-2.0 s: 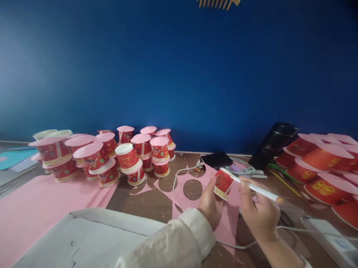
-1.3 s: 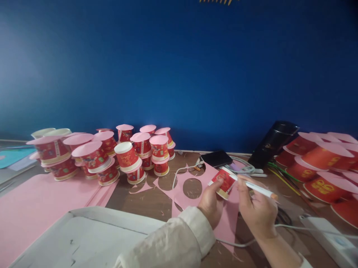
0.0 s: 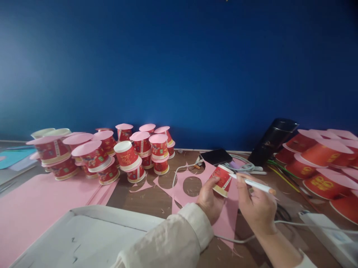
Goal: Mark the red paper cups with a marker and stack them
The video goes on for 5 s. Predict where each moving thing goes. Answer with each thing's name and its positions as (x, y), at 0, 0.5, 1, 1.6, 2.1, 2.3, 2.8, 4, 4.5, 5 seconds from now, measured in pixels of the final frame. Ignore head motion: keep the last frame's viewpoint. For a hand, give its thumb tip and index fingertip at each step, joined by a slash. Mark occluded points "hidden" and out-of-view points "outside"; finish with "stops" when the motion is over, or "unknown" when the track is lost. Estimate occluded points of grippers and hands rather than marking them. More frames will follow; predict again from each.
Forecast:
white marker with orange end: (253, 184) (253, 183) (255, 184) (249, 190) (247, 189) (247, 189) (249, 189) (250, 188) (252, 188) (249, 188)

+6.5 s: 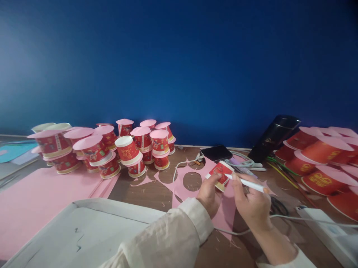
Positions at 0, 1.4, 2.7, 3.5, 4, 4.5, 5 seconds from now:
white marker with orange end: (247, 183) (252, 182) (253, 179) (256, 185) (253, 185) (252, 184) (250, 185)
left hand: (224, 173)/(221, 171) (221, 172)/(219, 169) (242, 183)/(237, 175) (228, 174)/(225, 169) (231, 176)/(228, 170) stops
right hand: (234, 177)/(234, 174) (239, 175)/(238, 174) (241, 172)/(235, 170) (242, 179)/(238, 171) (240, 179)/(237, 173) (239, 178)/(236, 174) (236, 180)/(233, 175)

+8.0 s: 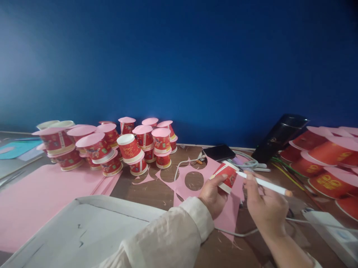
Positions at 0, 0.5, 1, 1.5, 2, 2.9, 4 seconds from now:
white marker with orange end: (264, 183) (255, 187) (255, 186) (257, 185) (260, 186) (259, 184) (255, 186)
right hand: (250, 176)/(246, 172) (240, 180)/(237, 176) (241, 179)/(237, 175) (242, 178)/(238, 173) (245, 178)/(241, 173) (244, 178)/(241, 173) (241, 179)/(237, 173)

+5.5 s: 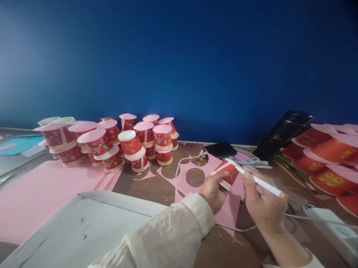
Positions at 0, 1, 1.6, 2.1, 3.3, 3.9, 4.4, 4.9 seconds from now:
red paper cup: (226, 173) (226, 173) (227, 173) (233, 175) (241, 164) (232, 162) (229, 163) (230, 164)
white marker with orange end: (262, 183) (259, 181) (266, 183) (252, 180) hidden (254, 183) stops
left hand: (232, 172)/(229, 167) (231, 172)/(227, 171) (227, 170)/(229, 165) (222, 163)/(235, 165) (238, 180)/(242, 182) (236, 173)/(236, 178) (235, 174)/(233, 182) (236, 176)/(234, 184)
right hand: (247, 175)/(242, 169) (243, 175)/(241, 170) (255, 172)/(254, 164) (240, 171)/(237, 166) unknown

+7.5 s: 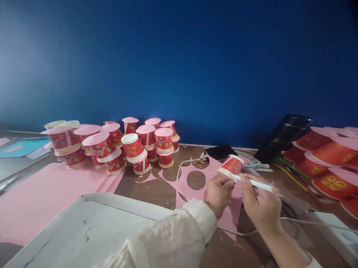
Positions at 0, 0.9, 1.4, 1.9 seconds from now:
left hand: (235, 180)/(235, 188) (235, 174)/(233, 179) stops

